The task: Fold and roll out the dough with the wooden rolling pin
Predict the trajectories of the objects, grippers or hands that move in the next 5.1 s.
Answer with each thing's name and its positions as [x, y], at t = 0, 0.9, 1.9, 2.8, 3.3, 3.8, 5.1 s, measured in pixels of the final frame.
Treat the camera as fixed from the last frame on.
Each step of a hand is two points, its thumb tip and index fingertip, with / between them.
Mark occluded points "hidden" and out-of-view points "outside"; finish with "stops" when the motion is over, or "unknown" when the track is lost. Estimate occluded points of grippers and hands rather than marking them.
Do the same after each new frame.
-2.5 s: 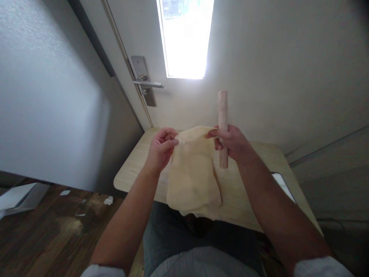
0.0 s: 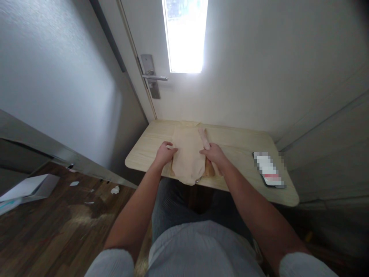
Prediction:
wooden rolling pin: [209, 151] [220, 171] [200, 162] [206, 152] [203, 165] [207, 151] [187, 166]
left hand: [176, 150]/[173, 147] [179, 167]/[177, 165] [193, 155]/[195, 151] [199, 141]/[199, 133] [198, 162]/[197, 151] [202, 134]/[201, 130] [184, 171]/[180, 168]
right hand: [200, 153]/[203, 150] [210, 170]/[212, 171] [199, 166]/[200, 160] [212, 145]/[217, 137] [210, 171]/[216, 159] [210, 140]/[217, 135] [197, 162]/[196, 158]

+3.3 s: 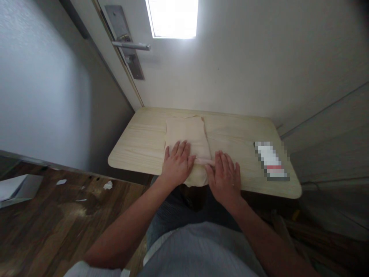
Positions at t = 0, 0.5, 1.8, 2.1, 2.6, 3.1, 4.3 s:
wooden rolling pin: [201, 161] [204, 143] [182, 163] [180, 160] [174, 149] [178, 158] [179, 137]
left hand: [194, 159]/[193, 145] [198, 124]/[196, 119] [179, 170]/[174, 167] [173, 161]/[169, 149] [161, 139]/[161, 133] [170, 157]/[169, 147] [169, 119]/[168, 121]
right hand: [209, 168]/[216, 154] [208, 131]/[215, 124] [193, 158]/[192, 153] [185, 149]/[187, 137] [173, 129]/[178, 120] [185, 152]/[188, 139] [178, 124]/[183, 116]

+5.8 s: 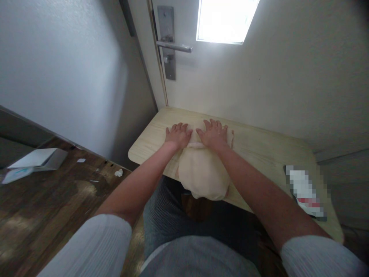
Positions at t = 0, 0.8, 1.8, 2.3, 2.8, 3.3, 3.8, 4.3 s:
wooden rolling pin: [197, 145] [199, 156] [199, 158] [208, 166] [213, 168] [222, 180] [223, 175] [223, 165]
left hand: [191, 130]/[187, 125] [196, 160]/[193, 145] [197, 158]/[193, 143] [194, 164]/[193, 151] [192, 179]/[193, 163] [198, 184]/[195, 168] [217, 163]/[217, 152] [218, 147]/[219, 139]
right hand: [198, 129]/[206, 121] [204, 158]/[210, 145] [202, 163]/[209, 149] [216, 172]/[216, 166] [234, 180]/[233, 172] [245, 192]/[242, 183] [234, 171]/[238, 157] [232, 151]/[235, 140]

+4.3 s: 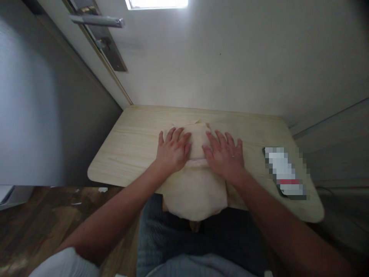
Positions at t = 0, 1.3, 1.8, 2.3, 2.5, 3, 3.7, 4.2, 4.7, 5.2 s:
wooden rolling pin: [199, 163] [199, 159] [198, 155] [199, 158] [200, 152] [200, 141] [200, 149] [200, 138] [200, 141] [202, 167]
left hand: [190, 144]/[191, 135] [184, 160]/[182, 145] [183, 152]/[184, 140] [193, 160]/[182, 143] [191, 145]/[186, 133] unknown
right hand: [206, 146]/[209, 132] [189, 140]/[193, 129] [191, 133]/[196, 122] [210, 151]/[215, 139] [208, 139]/[211, 129] [202, 123]/[209, 114] [207, 144]/[213, 131] [203, 117]/[209, 109] [206, 124]/[214, 117] [215, 180]/[220, 160]

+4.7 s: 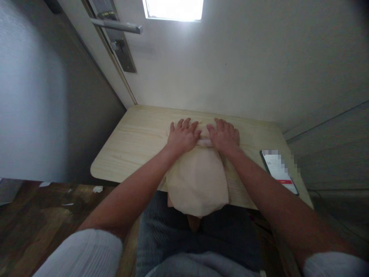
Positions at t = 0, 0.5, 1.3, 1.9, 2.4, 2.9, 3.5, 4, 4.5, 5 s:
wooden rolling pin: [204, 142] [207, 166] [200, 139] [206, 161] [207, 158] [202, 148] [197, 164] [185, 164] [179, 152] [184, 161]
left hand: [200, 131]/[198, 122] [203, 182]/[202, 163] [196, 127]/[193, 119] [207, 169]/[203, 152] [204, 164]/[201, 147] [202, 142]/[198, 131] [190, 174]/[188, 167] [183, 170]/[176, 155] [170, 144]/[166, 134] [180, 167]/[180, 155]
right hand: [210, 127]/[216, 120] [218, 179]/[223, 160] [202, 123]/[209, 115] [214, 162]/[220, 147] [213, 159]/[218, 144] [207, 137]/[211, 126] [213, 162]/[215, 153] [185, 145]/[188, 131] [174, 121]/[181, 115] [191, 144]/[191, 136]

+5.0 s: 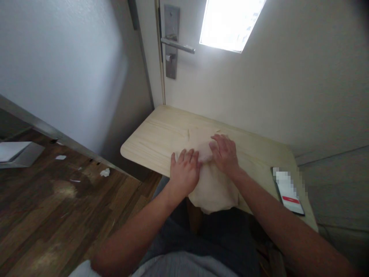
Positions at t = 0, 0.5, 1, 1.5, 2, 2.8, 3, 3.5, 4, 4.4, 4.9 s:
wooden rolling pin: [202, 158] [199, 155] [191, 148] [193, 150] [200, 158] [191, 139] [193, 141] [200, 162] [198, 152] [196, 140] [196, 150]
left hand: [200, 162]/[199, 153] [204, 172]/[198, 153] [190, 149]/[186, 139] [192, 154]/[189, 142] [202, 178]/[198, 159] [190, 130]/[185, 127] [191, 135]/[187, 128] [203, 190]/[199, 168] [204, 189]/[203, 170] [204, 192]/[203, 171] [202, 200]/[200, 178]
right hand: [212, 146]/[211, 139] [202, 140]/[203, 133] [189, 126]/[194, 121] [192, 129]/[197, 125] [208, 156]/[213, 144] [190, 120]/[197, 117] [192, 123]/[199, 119] [208, 173]/[215, 156] [203, 151]/[212, 140] [199, 130]/[205, 124] [200, 152]/[208, 141]

